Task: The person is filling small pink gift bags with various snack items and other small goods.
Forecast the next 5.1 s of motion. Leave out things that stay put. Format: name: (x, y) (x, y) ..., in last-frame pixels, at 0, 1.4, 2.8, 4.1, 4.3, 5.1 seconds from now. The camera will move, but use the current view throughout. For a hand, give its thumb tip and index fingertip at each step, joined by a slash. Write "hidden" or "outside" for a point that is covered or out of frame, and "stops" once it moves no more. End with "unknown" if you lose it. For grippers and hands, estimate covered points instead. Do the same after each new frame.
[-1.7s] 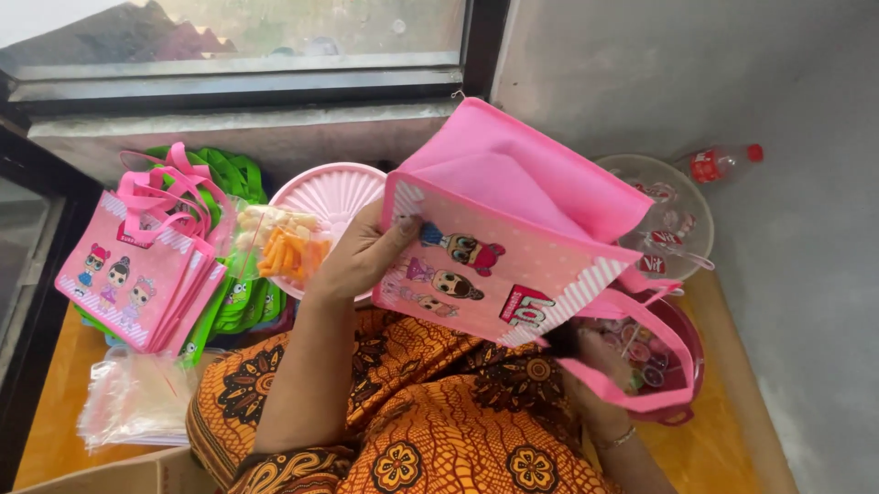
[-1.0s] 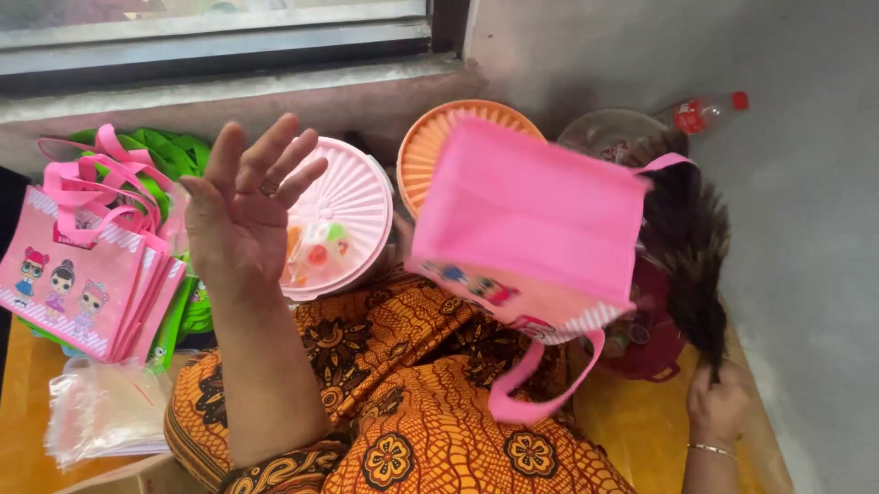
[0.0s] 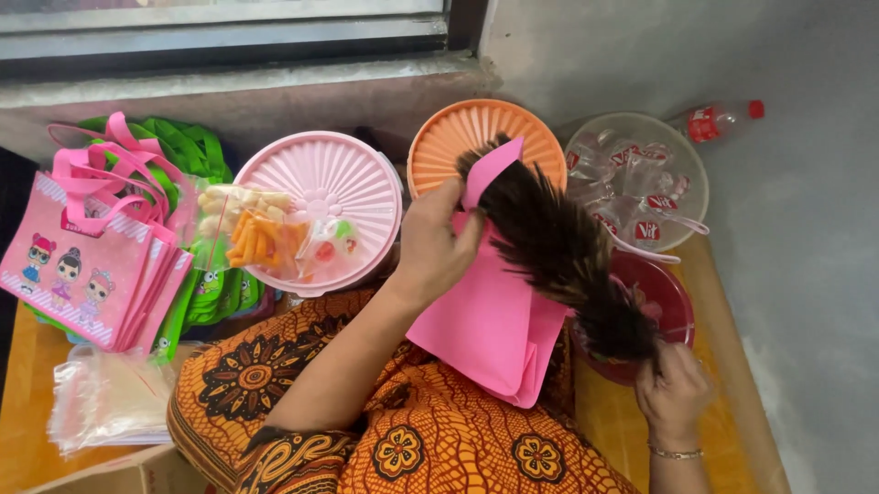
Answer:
pink LOL gift bag: (488, 309) (424, 335) (352, 349) (379, 333) (381, 339) (370, 323)
dark feather duster: (560, 254) (681, 305) stops
left hand: (473, 213)/(469, 201) (348, 209)/(374, 203) (206, 293)/(186, 276) (324, 371)/(311, 278) (320, 378)/(309, 279) (329, 362)/(340, 346)
right hand: (657, 359)/(654, 339) (464, 308)/(463, 265) (354, 412)/(358, 409) (403, 378)/(383, 365) (399, 348)/(381, 330) (350, 220)/(355, 209)

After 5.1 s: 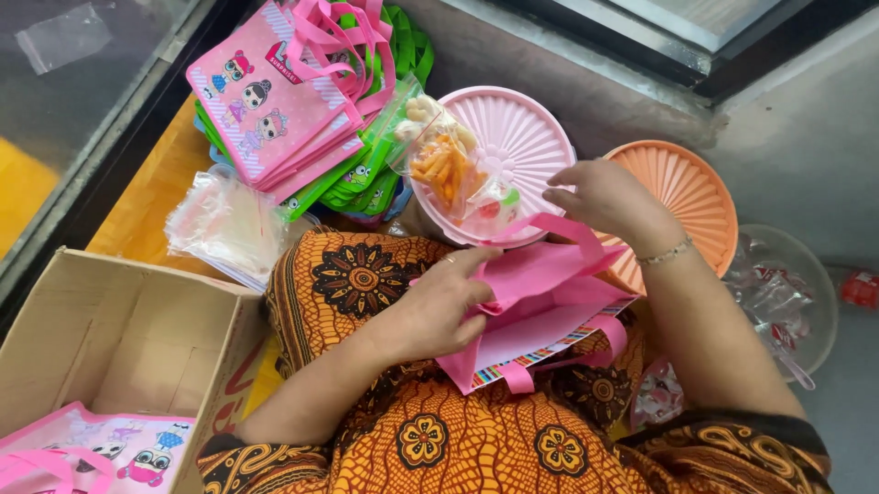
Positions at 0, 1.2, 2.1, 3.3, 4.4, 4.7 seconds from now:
pink LOL gift bag: (536, 309) (539, 324) (535, 294) (520, 303) stops
clear packet of colorful jelly cups: (492, 204) (616, 257) hidden hidden (509, 292) (521, 288)
left hand: (480, 319)/(493, 310) (484, 302)/(485, 274) (455, 305)/(494, 264) (474, 331)/(502, 269) (476, 331)/(493, 263) (476, 335)/(489, 264)
right hand: (546, 199)/(548, 191) (629, 257)/(633, 234) (570, 285)/(578, 297) (492, 283)/(499, 278) (529, 297)/(533, 289) (542, 288)/(546, 280)

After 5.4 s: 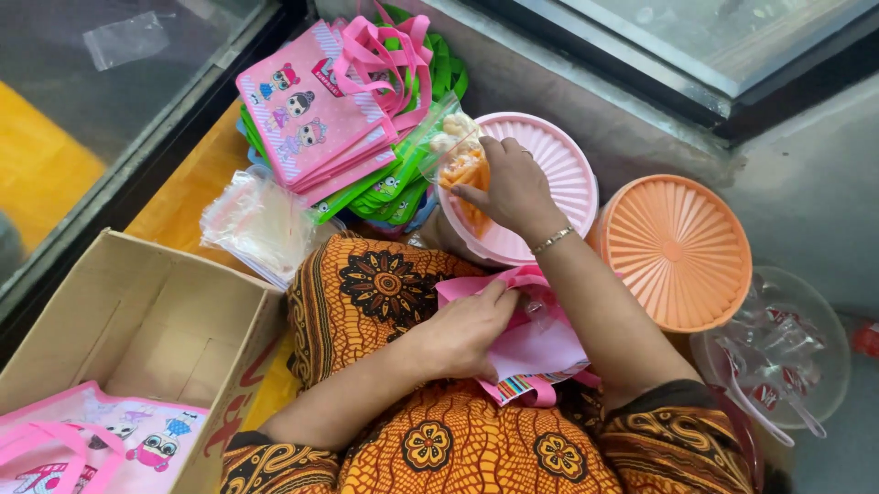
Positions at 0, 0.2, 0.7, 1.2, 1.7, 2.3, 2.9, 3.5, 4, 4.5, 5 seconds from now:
pink LOL gift bag: (525, 329) (522, 332) (534, 324) (534, 324) (535, 324) (538, 325) (517, 332) (538, 324) (538, 324) (555, 324) (558, 331)
clear packet of orange snack sticks: (466, 176) (465, 170) (559, 311) (501, 333) (505, 335) (512, 333) (529, 334) stops
clear packet of cream-colored snacks: (455, 133) (455, 133) (455, 133) (455, 133) (455, 133) (455, 133) (453, 133) (613, 295) (496, 320) (525, 295) (530, 307)
sealed clear water cup: (762, 390) (762, 390) (762, 390) (762, 390) (762, 390) (762, 390) (762, 390) (762, 390) (762, 390) (762, 390) (779, 398)
left hand: (490, 383)/(513, 295) (487, 385)/(510, 293) (478, 376)/(503, 272) (488, 379)/(514, 276) (485, 374)/(506, 277) (489, 377)/(516, 283) (490, 386)/(516, 300) (488, 366)/(515, 273) (499, 364)/(519, 271) (497, 355)/(522, 273) (492, 356)/(512, 278)
right hand: (458, 191)/(486, 142) (453, 192)/(486, 136) (592, 306)/(582, 292) (488, 347)/(504, 308) (501, 347)/(487, 327) (524, 370)/(514, 358) (439, 159)/(474, 115) (609, 296)/(593, 267) (519, 323)/(513, 311) (533, 314)/(534, 305) (779, 350)/(797, 334)

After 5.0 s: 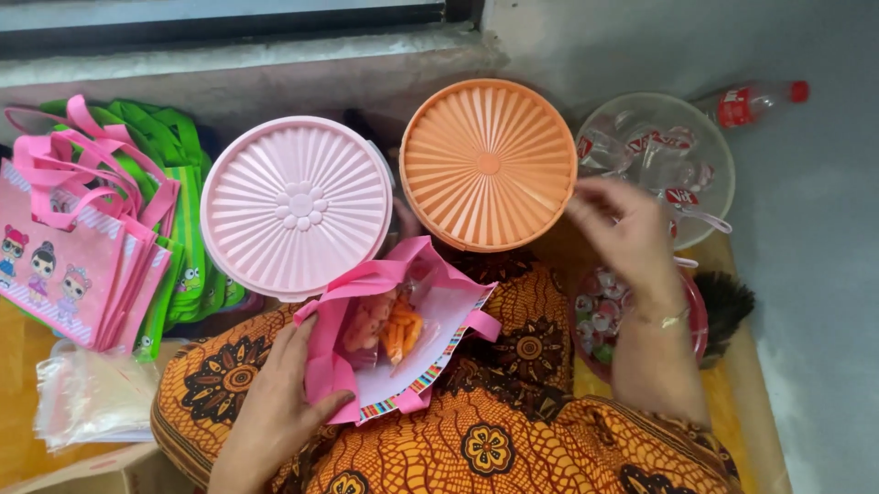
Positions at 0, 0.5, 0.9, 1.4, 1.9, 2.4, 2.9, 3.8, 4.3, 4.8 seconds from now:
sealed clear water cup: (649, 226) (659, 223) (665, 223) (679, 250) (378, 329) hidden hidden hidden hidden hidden
left hand: (347, 399)/(319, 318) (349, 392)/(320, 318) (352, 393)/(320, 314) (355, 400)/(327, 319) (357, 393)/(325, 310) (338, 391)/(325, 316) (335, 386)/(334, 327) (347, 381)/(339, 326) (350, 365)/(339, 314) (386, 312)/(386, 298)
right hand: (571, 219)/(576, 195) (642, 226)/(690, 204) (667, 210)/(699, 207) (693, 267)/(658, 181) (352, 331)/(356, 299) (359, 378)/(355, 357) (361, 356)/(366, 346) (374, 372)/(369, 357) (420, 381)/(415, 356) (441, 353)/(451, 350)

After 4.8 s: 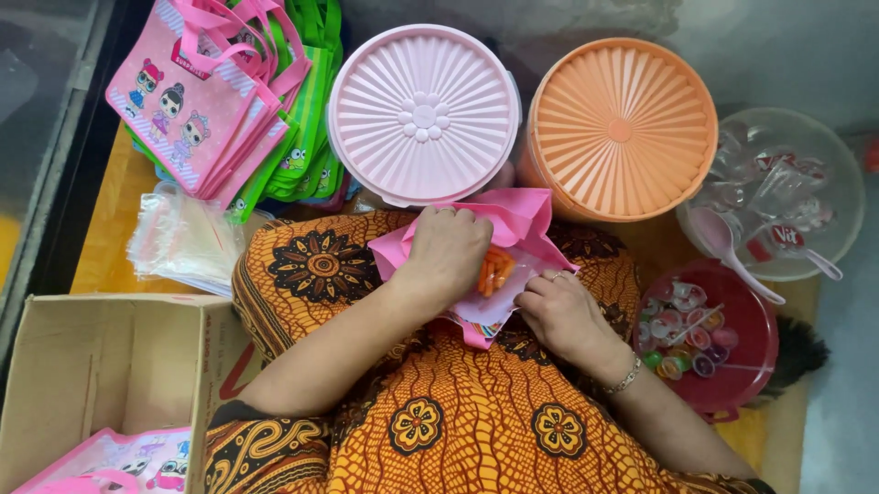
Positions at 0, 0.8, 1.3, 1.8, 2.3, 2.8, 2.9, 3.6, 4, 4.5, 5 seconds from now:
pink LOL gift bag: (488, 261) (483, 271) (490, 269) (480, 267) (481, 263) (500, 262) (494, 246) (405, 115) (415, 94) (408, 78) (407, 87)
left hand: (473, 249)/(477, 235) (484, 288)/(479, 288) (488, 300)/(476, 305) (482, 301)/(472, 304) (481, 302)/(478, 299) (465, 242)/(467, 233) (454, 207)/(461, 200) (366, 45)/outside (340, 185)/(292, 129) (329, 140)/(314, 112) (317, 126)/(300, 127)
right hand: (515, 307)/(525, 308) (499, 317)/(505, 318) (502, 309)/(501, 306) (495, 298)/(499, 296) (499, 289)/(500, 286) (518, 233)/(518, 237) (516, 191)/(520, 193) (436, 49)/(446, 22) (540, 122)/(570, 55) (499, 98)/(512, 37) (531, 112)/(547, 83)

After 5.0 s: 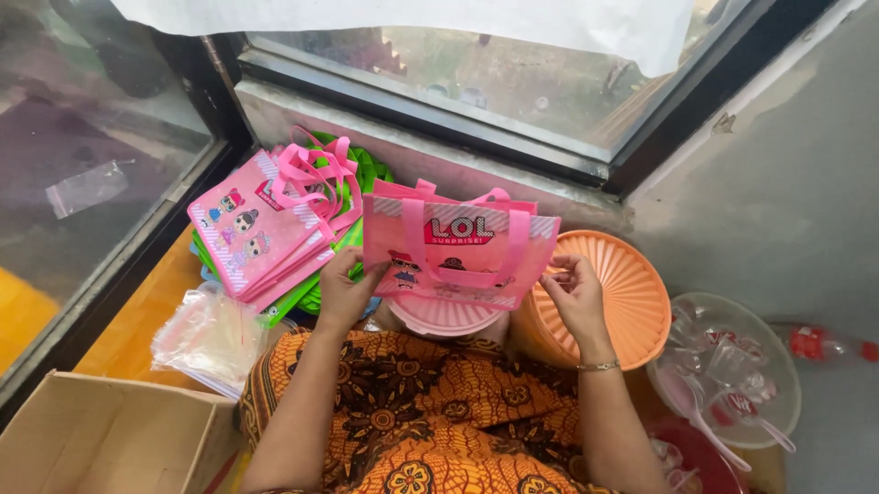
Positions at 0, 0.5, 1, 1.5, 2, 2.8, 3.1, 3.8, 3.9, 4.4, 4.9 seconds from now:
pink LOL gift bag: (457, 247) (462, 256) (461, 257) (462, 259) (465, 262) (486, 272) (490, 272) (496, 281) stops
left hand: (391, 261)/(380, 260) (416, 283)/(403, 265) (408, 275)/(401, 255) (409, 271)/(399, 263) (411, 252)/(407, 245) (435, 266)/(432, 231) (453, 257)/(446, 239) (460, 190)/(448, 203) (459, 170)/(444, 195) (477, 222)/(473, 204) (475, 235)/(464, 237)
right hand: (541, 277)/(553, 260) (499, 298)/(509, 292) (503, 297)/(511, 280) (523, 302)/(522, 285) (521, 286)/(523, 250) (553, 271)/(559, 234) (543, 270)/(546, 238) (591, 223)/(586, 249) (591, 215)/(584, 241) (618, 249)/(611, 263) (615, 238)/(608, 254)

